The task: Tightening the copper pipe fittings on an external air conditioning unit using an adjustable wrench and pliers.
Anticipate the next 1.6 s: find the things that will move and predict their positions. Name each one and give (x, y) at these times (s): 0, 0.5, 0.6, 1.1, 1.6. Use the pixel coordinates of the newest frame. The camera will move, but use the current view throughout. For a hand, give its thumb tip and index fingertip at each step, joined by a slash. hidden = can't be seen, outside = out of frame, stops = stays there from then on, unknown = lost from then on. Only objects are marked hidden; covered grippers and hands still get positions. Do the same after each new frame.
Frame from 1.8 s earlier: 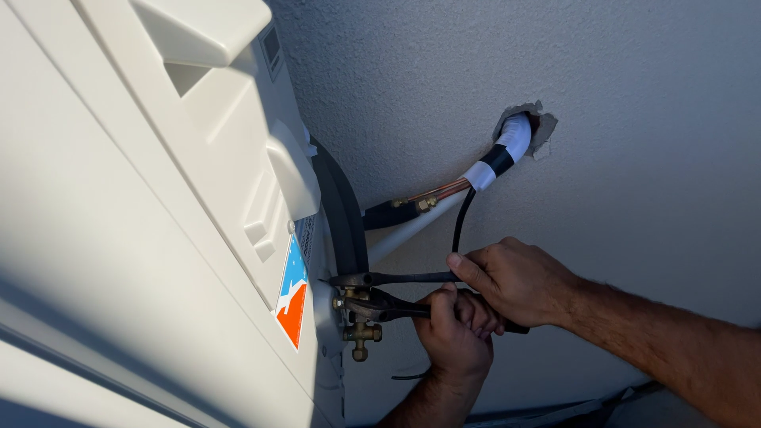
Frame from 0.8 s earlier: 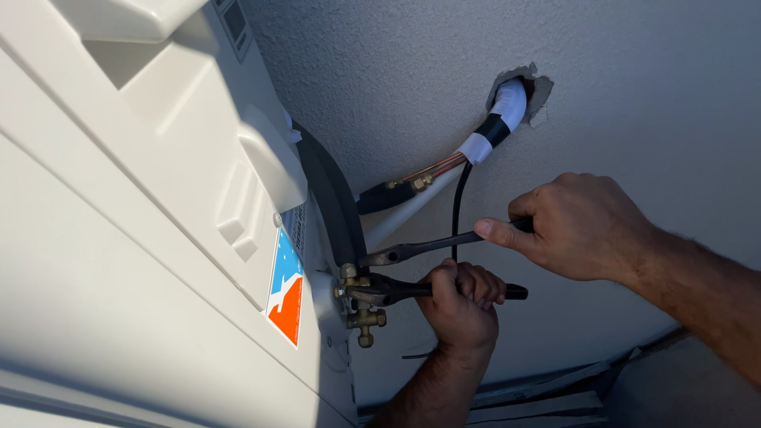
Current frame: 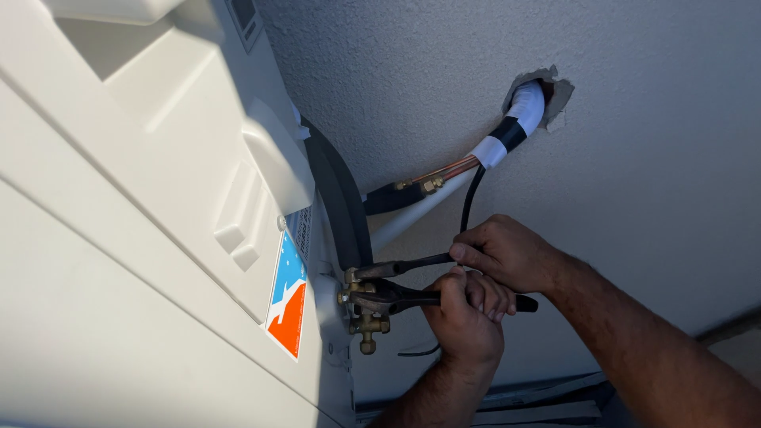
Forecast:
right hand: (449, 249)/(475, 270) (432, 247)/(460, 277) (439, 245)/(472, 278) (443, 243)/(494, 284) (454, 245)/(528, 276)

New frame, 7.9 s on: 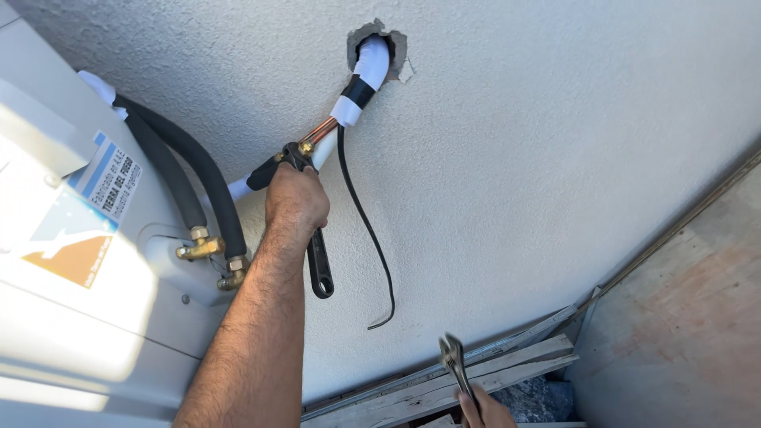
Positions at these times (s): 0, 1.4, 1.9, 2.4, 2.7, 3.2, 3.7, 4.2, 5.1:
black adjustable wrench: (309, 222) (310, 216) (319, 203) (348, 222) (324, 211) (307, 214) (306, 215) (318, 242) (314, 208)
dark gray adjustable wrench: (467, 395) (300, 180) (312, 183) (352, 211) (336, 195) (329, 198) (326, 200) (340, 210) (318, 201)
left hand: (309, 168)/(298, 179) (261, 169)/(288, 166) (277, 170)/(301, 164) (296, 170)/(309, 162) (284, 173)/(304, 169) (280, 184)/(297, 174) (278, 183)/(298, 171) (260, 189)/(280, 184) (303, 190)/(297, 170)
right hand: (455, 371)/(450, 379) (271, 176)/(319, 181) (286, 176)/(319, 180) (313, 184)/(326, 176) (304, 179)/(320, 180) (299, 175)/(309, 164) (295, 180)/(303, 155) (296, 175)/(308, 163) (306, 192)/(311, 185)

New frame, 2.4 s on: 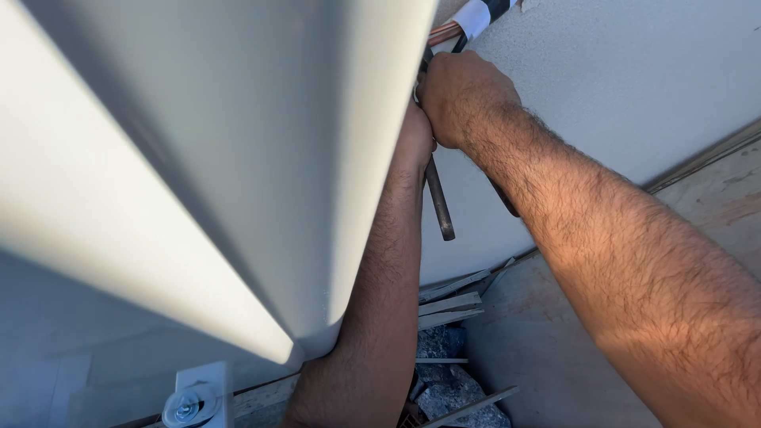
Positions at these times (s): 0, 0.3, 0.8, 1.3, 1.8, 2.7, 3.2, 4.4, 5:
black adjustable wrench: (428, 160) (429, 140) (429, 139) (431, 140) (449, 176) (418, 134) (412, 125) (439, 144) (441, 147)
dark gray adjustable wrench: (478, 149) (470, 125) (471, 127) (476, 129) (488, 145) (466, 127) (471, 130) (496, 124) (482, 133)
left hand: (392, 79)/(393, 74) (407, 78)/(408, 81) (420, 91)/(418, 85) (422, 89)/(425, 81) (401, 90)/(400, 91) (419, 107)/(404, 79) (418, 124)/(398, 87) (446, 102)/(425, 80) (441, 101)/(417, 81)
right hand: (439, 104)/(452, 98) (438, 94)/(448, 102) (453, 88)/(450, 77) (454, 92)/(455, 63) (450, 86)/(454, 75) (468, 112)/(449, 105) (469, 112)/(454, 103) (499, 113)/(478, 101) (476, 116)/(460, 108)

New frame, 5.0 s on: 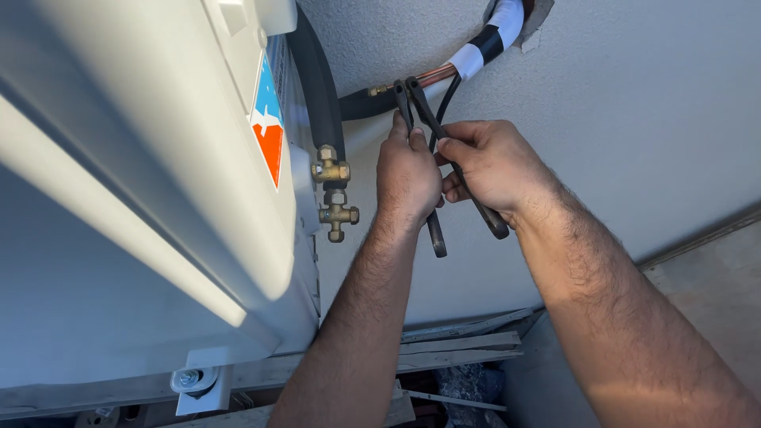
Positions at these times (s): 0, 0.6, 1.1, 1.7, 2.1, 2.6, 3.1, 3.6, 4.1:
black adjustable wrench: (420, 169) (419, 171) (414, 151) (408, 184) (430, 182) (430, 165) (439, 178) (439, 173) (429, 176)
dark gray adjustable wrench: (454, 157) (456, 159) (448, 161) (453, 162) (459, 159) (466, 161) (484, 166) (494, 161) (469, 162)
left hand: (414, 129)/(400, 112) (420, 147)/(403, 120) (420, 146)/(403, 120) (415, 178)/(397, 147) (432, 142)/(412, 118) (428, 122)/(432, 114) (460, 148)/(433, 149) (439, 155)/(461, 179) (434, 164)/(447, 191)
right hand: (443, 141)/(436, 134) (451, 140)/(437, 137) (443, 148)/(436, 137) (447, 143)/(438, 134) (457, 142)/(443, 135) (462, 143)/(448, 135) (510, 206)/(491, 178) (534, 241)/(508, 245) (468, 220)/(482, 237)

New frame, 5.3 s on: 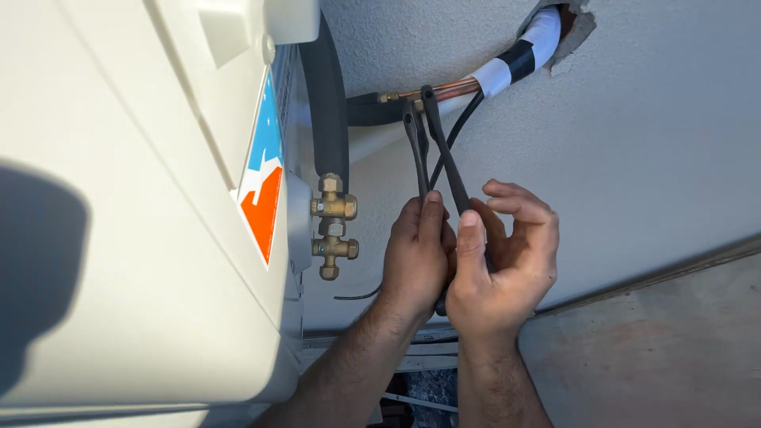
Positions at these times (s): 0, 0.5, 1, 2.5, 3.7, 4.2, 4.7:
black adjustable wrench: (426, 208) (421, 236) (420, 208) (457, 194) (442, 135) hidden hidden
dark gray adjustable wrench: (461, 199) (462, 187) (457, 189) (480, 198) (449, 151) (447, 143) (444, 147)
left hand: (433, 199)/(452, 224) (423, 198)/(434, 210) (411, 171)/(438, 176) (414, 192)/(453, 178) (451, 309)/(454, 244) unknown
right hand: (475, 215)/(499, 206) (470, 206)/(484, 193) (461, 215)/(475, 199) (489, 235)/(474, 229) (424, 153)/(459, 172) (417, 137)/(451, 167) (427, 155)/(456, 181)

